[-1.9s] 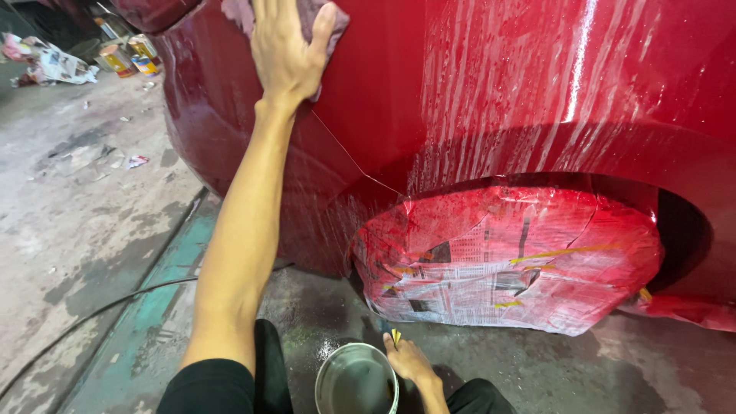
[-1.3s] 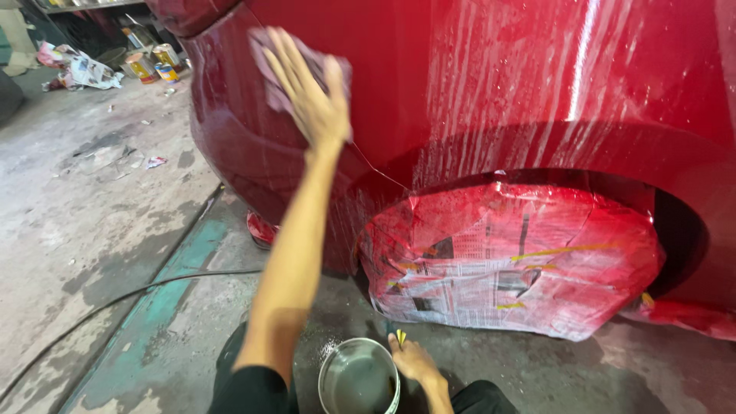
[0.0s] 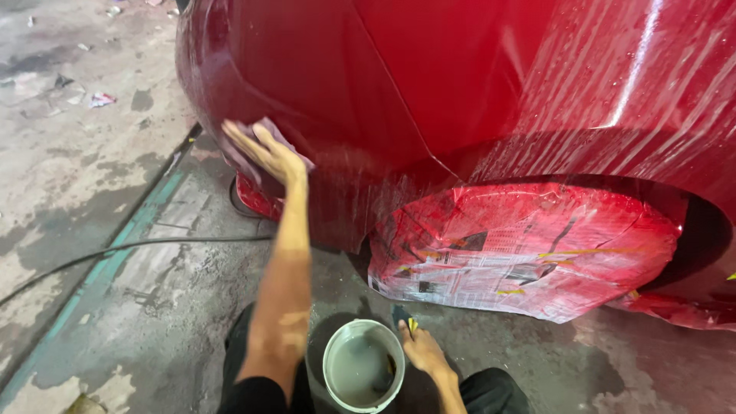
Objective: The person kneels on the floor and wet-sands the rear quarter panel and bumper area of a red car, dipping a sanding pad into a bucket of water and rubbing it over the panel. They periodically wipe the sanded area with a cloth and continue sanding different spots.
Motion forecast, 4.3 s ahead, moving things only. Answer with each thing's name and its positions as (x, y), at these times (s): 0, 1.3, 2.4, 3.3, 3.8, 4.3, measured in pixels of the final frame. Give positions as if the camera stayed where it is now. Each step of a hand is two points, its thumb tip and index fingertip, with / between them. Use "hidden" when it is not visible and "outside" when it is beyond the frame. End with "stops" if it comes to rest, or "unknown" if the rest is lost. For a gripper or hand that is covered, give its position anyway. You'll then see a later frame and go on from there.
purple cloth: (267, 149) (288, 81) (269, 177) (366, 378) (362, 351) (359, 351)
gray and yellow sanding pad: (405, 321) (419, 344) (424, 331) hidden hidden hidden
left hand: (273, 122)/(237, 116) (295, 69)/(247, 50) (253, 168)/(263, 165) (419, 336)/(409, 343) (417, 371)/(407, 366) (406, 379)/(398, 370)
right hand: (403, 323)/(410, 345) (415, 347)/(423, 370) (420, 333)/(426, 355) (367, 365)/(374, 364) (361, 369)/(369, 368) (358, 372)/(367, 369)

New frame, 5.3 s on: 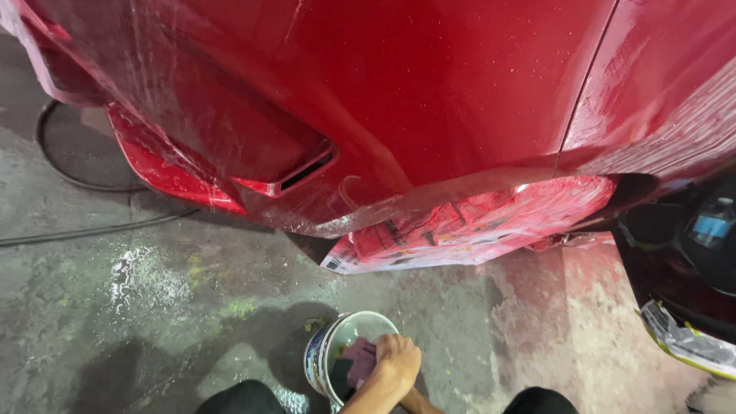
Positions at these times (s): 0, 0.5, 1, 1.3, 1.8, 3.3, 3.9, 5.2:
purple cloth: (360, 359) (343, 369) (322, 380) (340, 369) stops
gray and yellow sanding pad: hidden (402, 359) (390, 325) (379, 298) (375, 287) (337, 335) hidden (516, 110)
small white bucket: (354, 358) (354, 358) (354, 358) (354, 358) (354, 358) (337, 356) (327, 348) (330, 351)
left hand: (404, 360)/(403, 358) (363, 317)/(349, 308) (363, 361)/(350, 339) (384, 317)/(381, 313) (377, 290)/(376, 292) (356, 356)/(351, 344) (341, 324)/(325, 321) (486, 138)/(533, 85)
right hand: (361, 372)/(368, 363) (412, 356)/(405, 351) (406, 321)/(399, 316) (398, 303)/(394, 302) (387, 301)/(381, 305) (368, 327)/(369, 325) (345, 309)/(345, 306) (348, 318)/(348, 307)

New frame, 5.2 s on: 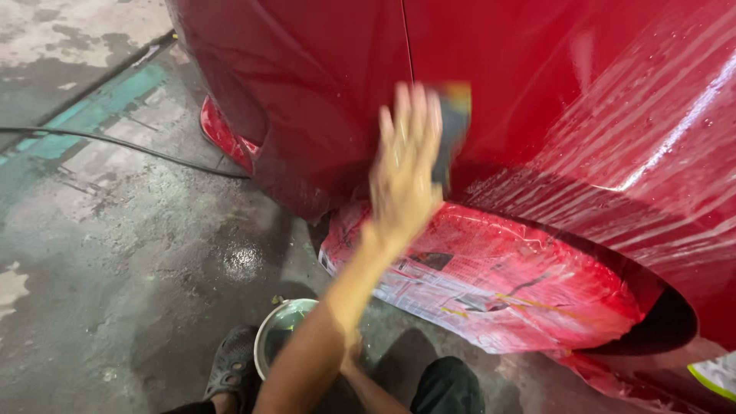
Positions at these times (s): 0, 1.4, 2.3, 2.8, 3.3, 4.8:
gray and yellow sanding pad: (443, 132) hidden (428, 126) (425, 83) (434, 106) (414, 110)
left hand: (428, 161)/(433, 100) outside (406, 149)/(418, 71) (412, 158)/(423, 85) (413, 143)/(426, 68) (395, 132)/(410, 64)

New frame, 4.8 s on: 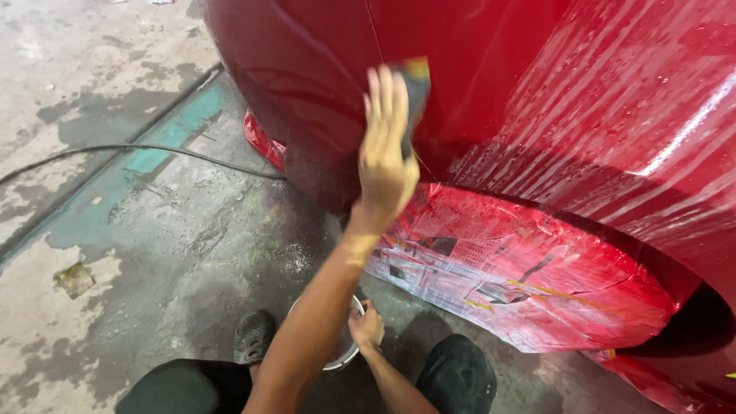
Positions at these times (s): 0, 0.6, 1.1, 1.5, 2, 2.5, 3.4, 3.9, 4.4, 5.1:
gray and yellow sanding pad: (408, 101) (397, 37) (435, 145) (425, 89) (439, 98) (427, 57) (427, 113) (414, 78) (405, 75) (426, 81)
left hand: (396, 124)/(396, 59) (404, 108)/(390, 43) (414, 147)/(418, 80) (412, 134)/(415, 68) (418, 138)/(423, 73) (424, 131)/(422, 65) (408, 143)/(414, 79) (397, 122)/(402, 62) (386, 110)/(395, 51) (412, 112)/(409, 45)

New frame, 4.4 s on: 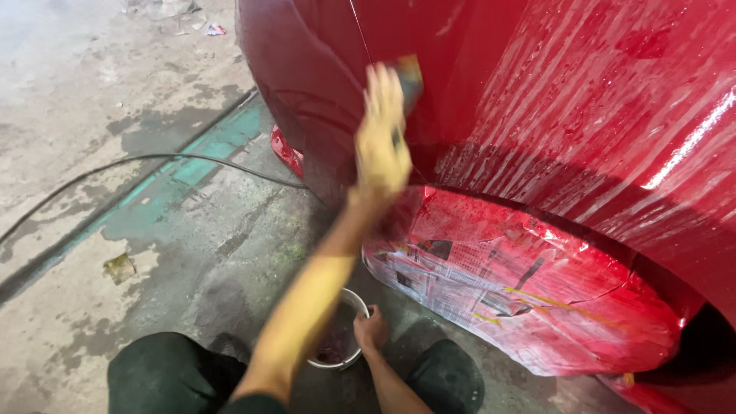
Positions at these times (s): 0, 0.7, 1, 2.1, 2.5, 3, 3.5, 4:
gray and yellow sanding pad: (404, 90) (423, 95) (444, 112) (448, 110) (424, 54) (439, 129) (423, 49) (358, 15)
left hand: (388, 122)/(393, 69) (413, 124)/(405, 63) (425, 133)/(422, 71) (426, 136)/(424, 75) (424, 115)/(413, 51) (425, 146)/(419, 88) (420, 103)/(406, 40) (359, 65)/(364, 64)
right hand: (361, 307)/(368, 304) (367, 312)/(374, 309) (377, 318)/(384, 318) (375, 314)/(380, 314) stops

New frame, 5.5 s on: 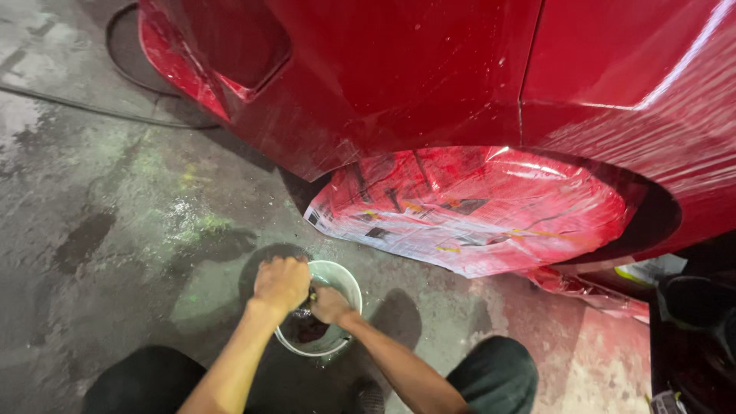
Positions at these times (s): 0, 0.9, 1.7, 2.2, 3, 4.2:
gray and yellow sanding pad: (313, 299) outside outside outside outside outside
left hand: (304, 280)/(294, 278) (303, 248)/(292, 238) (306, 245)/(297, 240) (299, 251)/(287, 244) (309, 249)/(299, 242) (323, 244)/(313, 236)
right hand: (309, 298)/(309, 292) (550, 10)/outside outside outside outside outside

